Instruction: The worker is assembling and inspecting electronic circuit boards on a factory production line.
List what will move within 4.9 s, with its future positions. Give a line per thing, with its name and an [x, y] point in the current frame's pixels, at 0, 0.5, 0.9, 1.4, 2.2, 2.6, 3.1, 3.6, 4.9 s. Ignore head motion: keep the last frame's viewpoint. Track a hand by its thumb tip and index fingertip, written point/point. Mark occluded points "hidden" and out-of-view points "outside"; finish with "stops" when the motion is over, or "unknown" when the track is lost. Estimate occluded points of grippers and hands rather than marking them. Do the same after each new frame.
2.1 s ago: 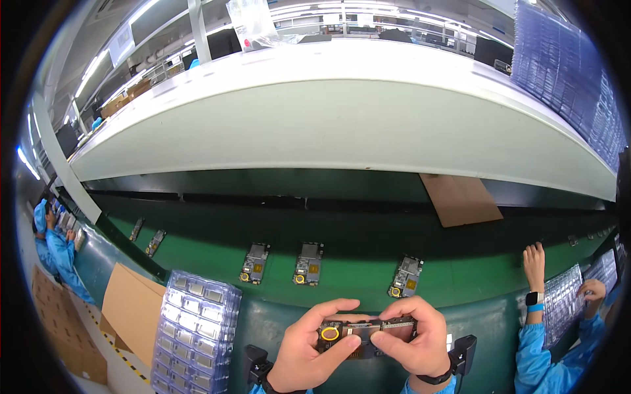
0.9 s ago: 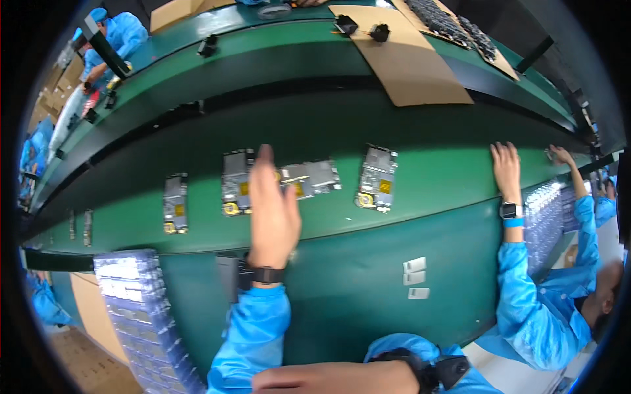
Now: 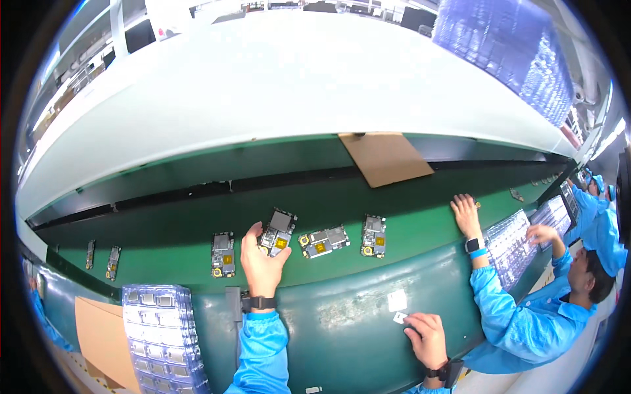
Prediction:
circuit board with yellow ring: [278, 231] [298, 284] [272, 292] [274, 307] [307, 318] stops
small metal shield cover: [401, 318] [389, 325] [383, 324] [344, 328] [311, 314] [308, 314] [309, 314] [306, 313] [310, 317]
left hand: [283, 250]/[259, 225] [298, 308]/[272, 267] [277, 321]/[252, 275] [269, 321]/[254, 274] [284, 319]/[293, 291] [284, 318]/[295, 290] [287, 321]/[296, 295] [286, 320]/[295, 295] [296, 318]/[296, 302]
right hand: [408, 331]/[407, 321] [390, 333]/[397, 327] [391, 329]/[391, 326] [361, 328]/[361, 317] [322, 332]/[329, 322] [317, 333]/[322, 321] [317, 333]/[320, 320] [315, 332]/[319, 320] [314, 333]/[322, 311]

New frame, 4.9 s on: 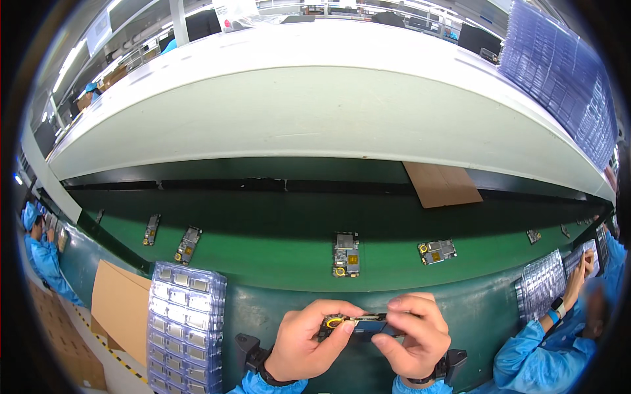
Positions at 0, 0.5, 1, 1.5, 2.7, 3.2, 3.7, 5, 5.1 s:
circuit board with yellow ring: [363, 326] [371, 317] [362, 316] [369, 318] [371, 321] [371, 335] [360, 310] [334, 251] [334, 251]
circuit board with yellow ring: [188, 244] [188, 244] [188, 244] [188, 244] [188, 244] [188, 244] [188, 244] [257, 246] [257, 248]
small metal shield cover: [367, 325] [363, 319] [359, 312] [365, 309] hidden [365, 323] [357, 303] hidden hidden
left hand: [349, 324]/[354, 309] [367, 319]/[370, 307] [350, 312]/[345, 289] [354, 319]/[349, 280] [361, 329]/[353, 304] [353, 317]/[344, 286] [339, 297]/[329, 262] [256, 262]/[244, 244] [256, 261]/[242, 244]
right hand: [364, 340]/[379, 320] [378, 320]/[386, 307] [378, 321]/[387, 292] [383, 317]/[386, 293] [380, 325]/[390, 311] [399, 337]/[396, 308] [400, 319]/[411, 284] [431, 321]/[436, 312] [430, 322]/[436, 313]

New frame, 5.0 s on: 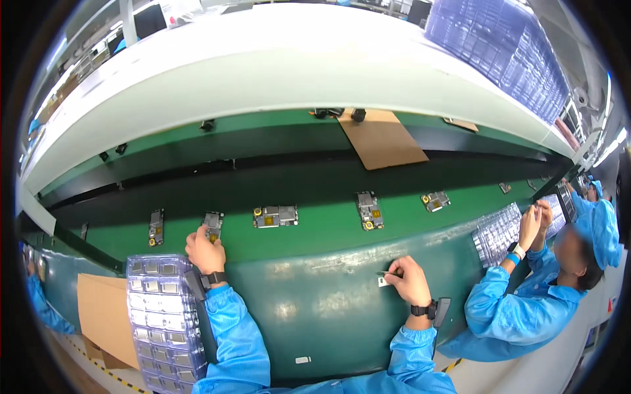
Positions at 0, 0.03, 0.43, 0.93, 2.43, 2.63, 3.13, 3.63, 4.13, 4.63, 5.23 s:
circuit board with yellow ring: [212, 227] [212, 228] [215, 227] [299, 236] [336, 279] [336, 281] [333, 286] [330, 286] [339, 285] [329, 283] [331, 277]
small metal shield cover: [385, 274] [384, 271] [378, 254] [326, 260] [334, 277] [335, 279] [331, 283] [329, 282] [337, 282] [329, 279] [328, 271]
left hand: [215, 243]/[201, 228] [214, 243]/[199, 228] [218, 242]/[211, 231] [277, 238]/[287, 235] [310, 286]/[316, 250] [313, 286]/[320, 252] [316, 285]/[317, 267] [312, 285]/[313, 267] [324, 287]/[323, 271] [320, 278]/[315, 261] [318, 277]/[317, 246]
right hand: [389, 278]/[392, 269] [388, 279]/[392, 270] [385, 261]/[390, 250] [342, 265]/[337, 251] [344, 288]/[348, 277] [344, 289]/[348, 278] [343, 291]/[345, 283] [341, 292]/[343, 281] [349, 282]/[351, 268] [343, 279]/[346, 264] [343, 276]/[340, 256]

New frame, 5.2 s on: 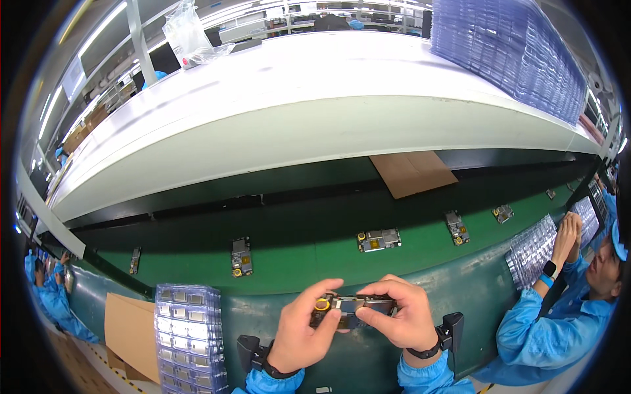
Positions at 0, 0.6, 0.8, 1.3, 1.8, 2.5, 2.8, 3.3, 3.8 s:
circuit board with yellow ring: [379, 239] [379, 239] [379, 239] [379, 239] [379, 239] [419, 231] [428, 229] [419, 225] [437, 226]
circuit board with yellow ring: [355, 310] [338, 270] [320, 253] [321, 246] [321, 246] [328, 245] [335, 248] [347, 250] [371, 251]
small metal shield cover: [348, 306] [331, 264] hidden hidden hidden hidden hidden hidden hidden
left hand: [338, 312]/[338, 282] [319, 270]/[315, 250] [307, 256]/[298, 241] [285, 256]/[272, 238] [274, 262]/[257, 249] [321, 258]/[310, 237] [323, 261]/[314, 245] [341, 257]/[344, 254] [333, 259]/[329, 260]
right hand: [364, 311]/[362, 291] [387, 282]/[394, 255] [398, 295]/[402, 274] [418, 321]/[418, 308] [416, 315]/[416, 303] [388, 242]/[394, 221] [402, 246]/[403, 229] [431, 221]/[436, 220] [427, 268]/[428, 251]

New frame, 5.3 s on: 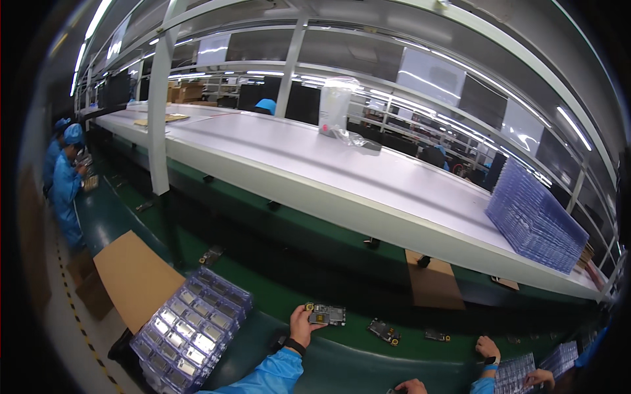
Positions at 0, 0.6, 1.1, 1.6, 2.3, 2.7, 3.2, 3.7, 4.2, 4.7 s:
circuit board with yellow ring: [326, 314] [334, 324] [335, 325] [325, 321] [325, 330] [327, 324] [328, 331] [331, 331] [340, 336] [341, 337]
small metal shield cover: [392, 391] [368, 363] [339, 325] [328, 312] [336, 316] [338, 309] [335, 315] [337, 313] [347, 315] [346, 315]
left hand: [308, 310]/[313, 306] [313, 315]/[321, 310] [327, 314]/[332, 312] [325, 318]/[328, 312] [314, 317]/[323, 314] [315, 314]/[324, 311] [316, 318]/[325, 314] [319, 319]/[328, 311] [331, 328]/[338, 309] [333, 330]/[339, 312]
right hand: [420, 374]/[423, 364] [409, 380]/[409, 380] [349, 329]/[350, 325] [331, 325]/[335, 319] [338, 328]/[342, 321] [340, 326]/[343, 320] [335, 329]/[337, 321] [336, 331]/[339, 321] [342, 335]/[347, 324] [342, 335]/[348, 325]

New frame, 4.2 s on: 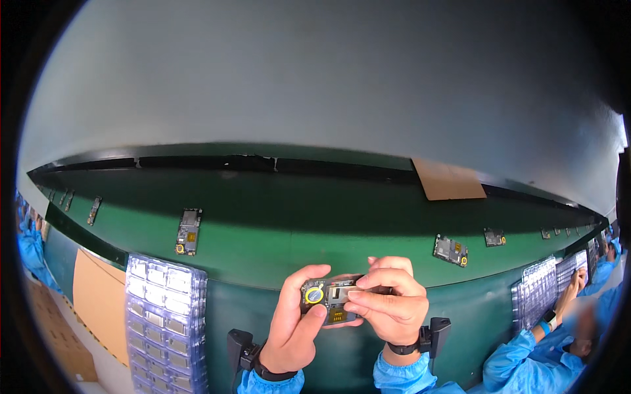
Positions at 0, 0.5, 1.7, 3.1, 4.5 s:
circuit board with yellow ring: [340, 299] [342, 306] [337, 311] [350, 321] [342, 317]
small metal shield cover: [343, 293] [342, 298] [339, 306] [346, 317] [343, 312]
left hand: [321, 307]/[323, 266] [325, 313]/[327, 279] [326, 310]/[324, 288] [322, 317]/[317, 290] [333, 306]/[330, 287]
right hand: [342, 310]/[347, 297] [344, 314]/[349, 302] [343, 320]/[347, 307] [367, 306]/[383, 275] [355, 309]/[363, 301]

